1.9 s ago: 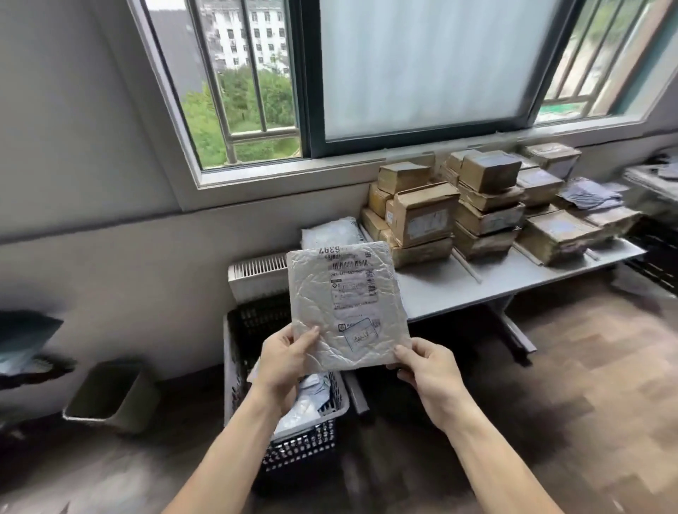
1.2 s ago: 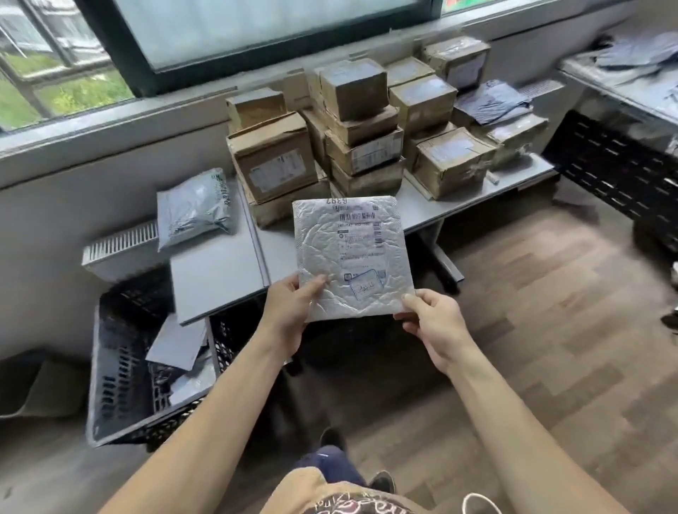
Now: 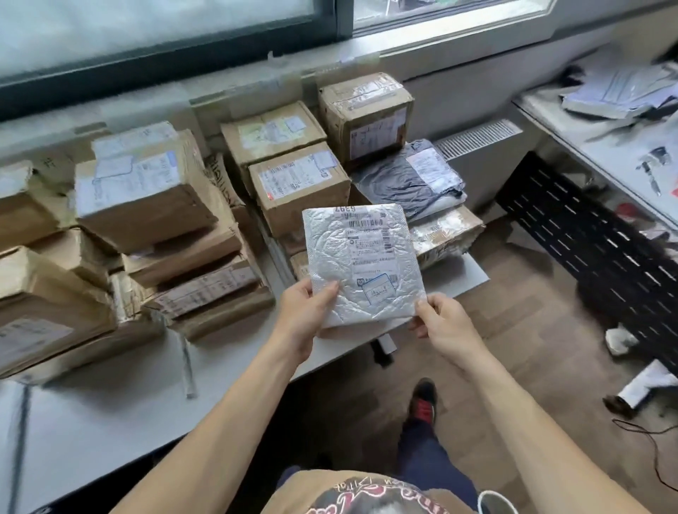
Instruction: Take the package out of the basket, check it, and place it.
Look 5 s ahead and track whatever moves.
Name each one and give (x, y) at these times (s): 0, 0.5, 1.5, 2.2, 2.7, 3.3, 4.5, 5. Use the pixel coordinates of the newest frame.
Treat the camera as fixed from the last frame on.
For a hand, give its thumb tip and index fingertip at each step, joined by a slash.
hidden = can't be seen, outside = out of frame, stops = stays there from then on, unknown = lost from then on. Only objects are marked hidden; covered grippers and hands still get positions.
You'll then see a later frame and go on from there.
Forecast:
white padded mailer with barcode label: (362, 264) (410, 184) (404, 173) stops
left hand: (337, 285)/(339, 280) (405, 201)/(405, 200) (395, 199)/(378, 205) (396, 230)/(392, 226) (323, 366)/(325, 355) outside unknown
right hand: (417, 301)/(413, 314) (464, 196)/(463, 208) (453, 194)/(459, 193) (455, 203)/(455, 185) (382, 308)/(371, 300) outside outside outside

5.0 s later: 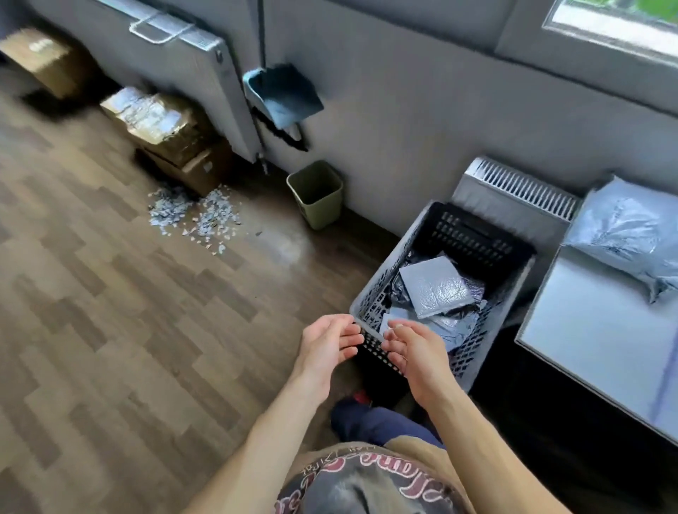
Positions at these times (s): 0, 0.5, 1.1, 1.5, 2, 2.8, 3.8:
pale translucent bubble mailer: (435, 286) (435, 286) (435, 286) (438, 284) (438, 288) (515, 198) (652, 70)
left hand: (346, 319)/(355, 320) (407, 231)/(408, 239) (450, 238)/(448, 241) (440, 265)/(430, 264) (439, 262)/(434, 263) (489, 156)/(486, 162) (596, 24)/(616, 8)
right hand: (396, 331)/(387, 324) (449, 267)/(442, 261) (430, 277)/(429, 272) (437, 302)/(450, 313) (448, 304)/(441, 307) (560, 240)/(524, 238) outside

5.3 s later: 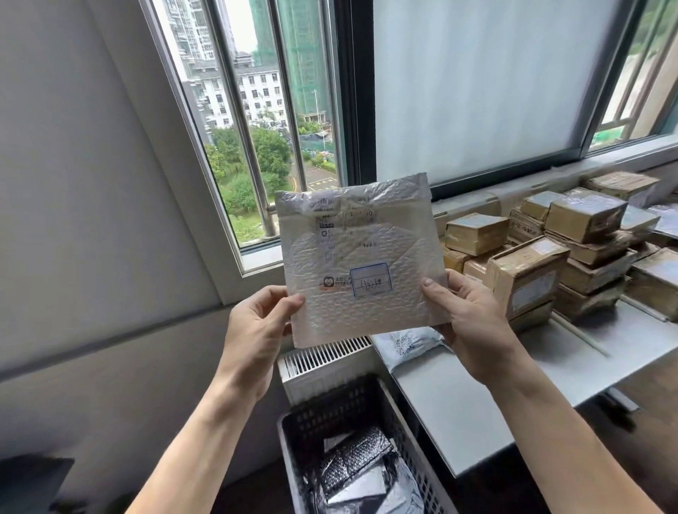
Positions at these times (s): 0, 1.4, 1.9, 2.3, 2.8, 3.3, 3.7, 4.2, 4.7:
pale translucent bubble mailer: (362, 261) (377, 331) outside outside outside outside outside outside outside
left hand: (301, 295)/(306, 299) (291, 363)/(298, 367) outside outside outside outside outside outside outside
right hand: (421, 283)/(411, 280) (444, 355)/(444, 367) outside outside outside outside outside outside outside

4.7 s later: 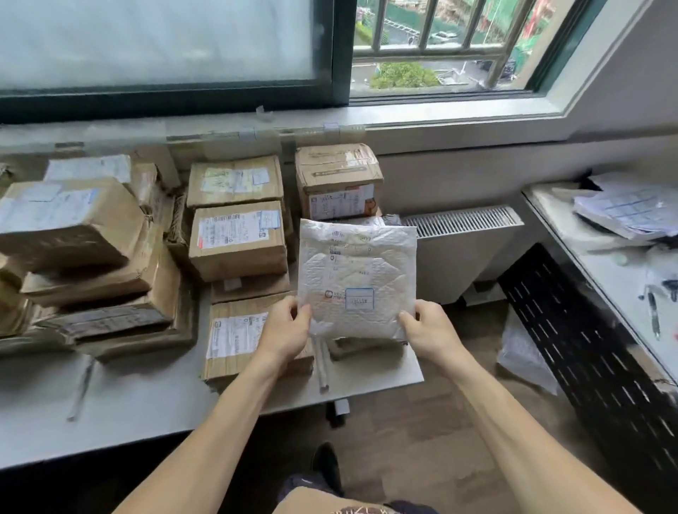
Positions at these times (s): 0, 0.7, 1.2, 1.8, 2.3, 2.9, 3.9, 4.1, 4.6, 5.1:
pale translucent bubble mailer: (357, 280) (372, 234) (379, 240) (363, 259) hidden hidden hidden hidden hidden hidden
left hand: (307, 305)/(311, 316) (326, 273)/(326, 266) (323, 284)/(311, 280) (184, 393)/(185, 385) outside outside outside outside outside outside
right hand: (403, 317)/(403, 329) (401, 253)/(414, 259) (406, 249)/(409, 246) (246, 355)/(243, 353) outside outside outside outside outside outside

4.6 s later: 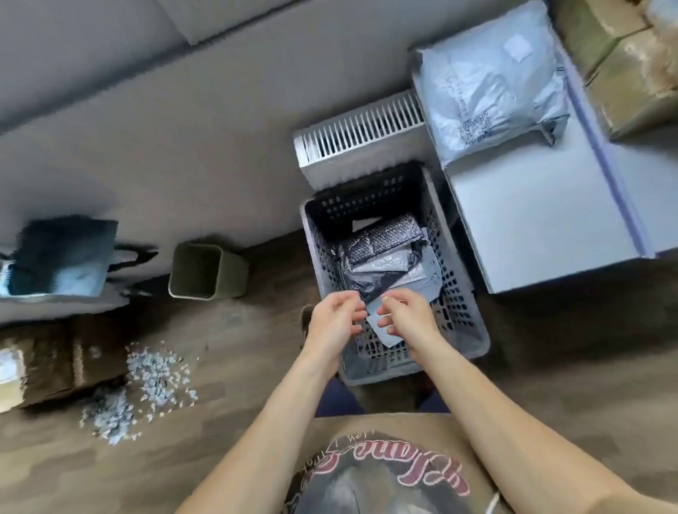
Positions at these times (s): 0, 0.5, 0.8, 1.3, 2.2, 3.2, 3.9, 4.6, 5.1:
black bubble mailer: (381, 240) (381, 240) (381, 240) (384, 245) (369, 277) hidden hidden hidden hidden
left hand: (355, 298)/(358, 295) (354, 243)/(357, 244) (372, 244)/(370, 245) (373, 241)/(368, 239) (349, 280)/(346, 295) unknown
right hand: (388, 303)/(381, 300) (368, 274)/(364, 271) (373, 269)/(374, 269) (382, 257)/(385, 260) (402, 283)/(409, 302) unknown

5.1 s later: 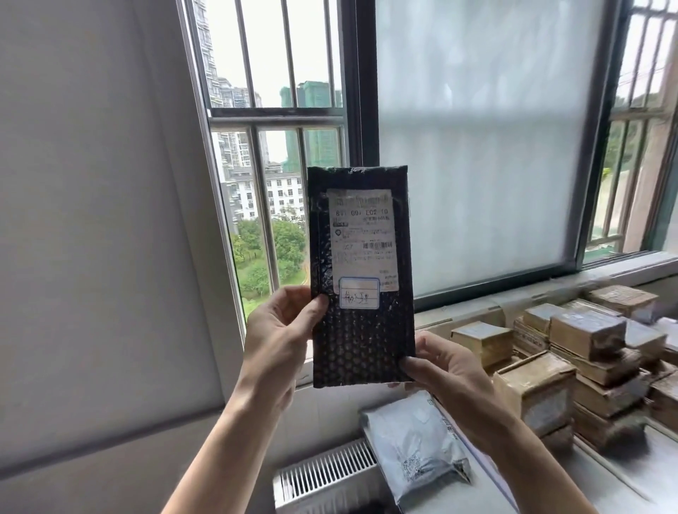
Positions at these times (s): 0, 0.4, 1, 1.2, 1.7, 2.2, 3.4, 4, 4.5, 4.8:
black bubble mailer: (361, 277) (350, 274) (345, 296) (342, 305) outside outside outside outside outside outside
left hand: (323, 299)/(324, 296) (321, 343)/(324, 342) (323, 377)/(323, 378) (315, 402)/(317, 403) outside unknown
right hand: (399, 358)/(393, 356) (392, 362)/(392, 366) (388, 382)/(387, 389) (406, 407)/(395, 412) outside unknown

